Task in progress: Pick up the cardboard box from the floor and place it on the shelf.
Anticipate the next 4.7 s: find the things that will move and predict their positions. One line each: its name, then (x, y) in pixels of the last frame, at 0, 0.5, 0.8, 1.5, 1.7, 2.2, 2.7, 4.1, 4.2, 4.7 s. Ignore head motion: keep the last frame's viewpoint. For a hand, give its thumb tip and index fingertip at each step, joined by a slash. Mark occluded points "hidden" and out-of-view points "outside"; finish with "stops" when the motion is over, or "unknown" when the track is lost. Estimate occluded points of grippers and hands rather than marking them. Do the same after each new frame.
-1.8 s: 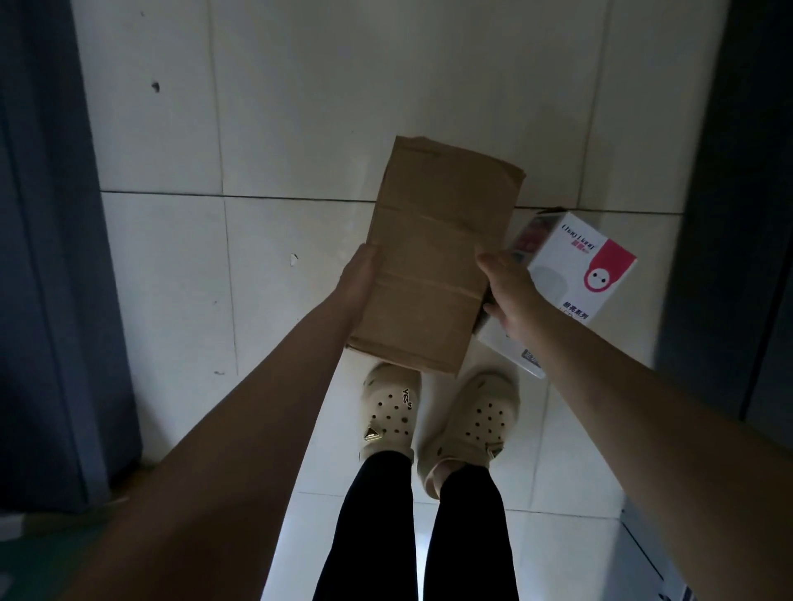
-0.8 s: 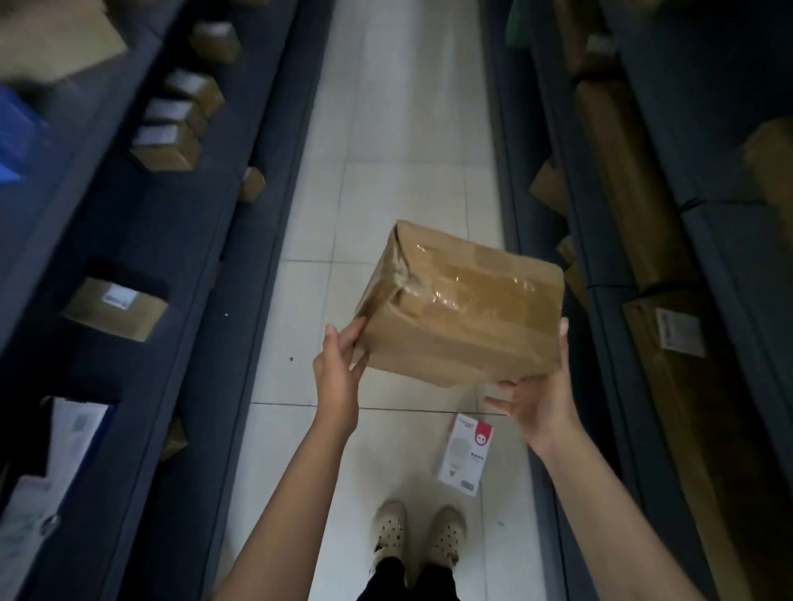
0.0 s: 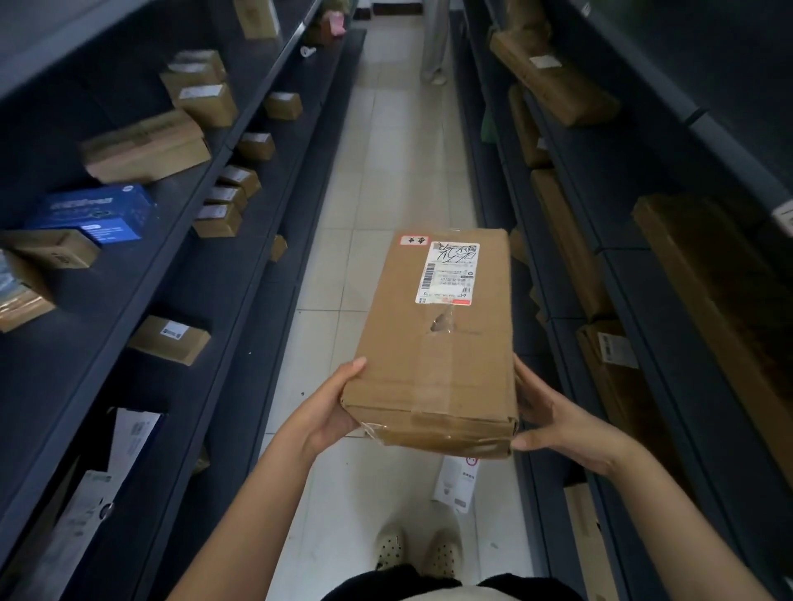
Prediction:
brown cardboard box: (437, 337) (424, 336) (427, 362) (457, 313) (468, 286) (476, 275) (471, 155) outside stops
left hand: (365, 360)/(386, 361) (361, 346)/(372, 318) (350, 316)/(380, 299) (315, 220)/(312, 197) (368, 274)/(350, 256) (430, 283)/(419, 262) (424, 138)/(432, 145) outside outside outside
right hand: (508, 449)/(496, 349) (488, 293)/(509, 220) (438, 275)/(416, 246) (480, 270)/(464, 246) (507, 259)/(500, 256) (523, 261)/(507, 272) (516, 145)/(516, 143) outside outside outside

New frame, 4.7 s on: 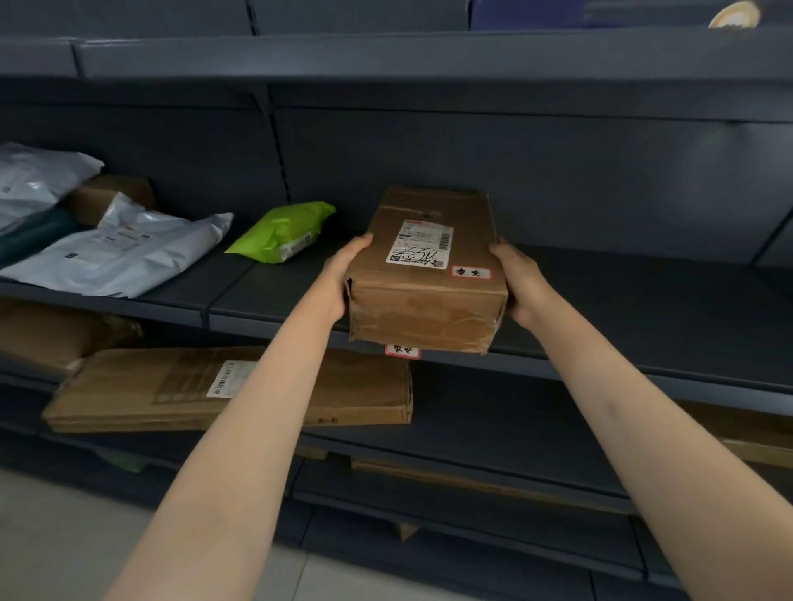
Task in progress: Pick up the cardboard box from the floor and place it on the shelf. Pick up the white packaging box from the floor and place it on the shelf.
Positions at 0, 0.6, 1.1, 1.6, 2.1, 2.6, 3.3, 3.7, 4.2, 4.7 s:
left hand: (376, 235)/(380, 246) (634, 268)/(607, 234) outside outside outside outside outside outside outside outside
right hand: (488, 244)/(476, 242) (702, 280)/(711, 259) outside outside outside outside outside outside outside outside

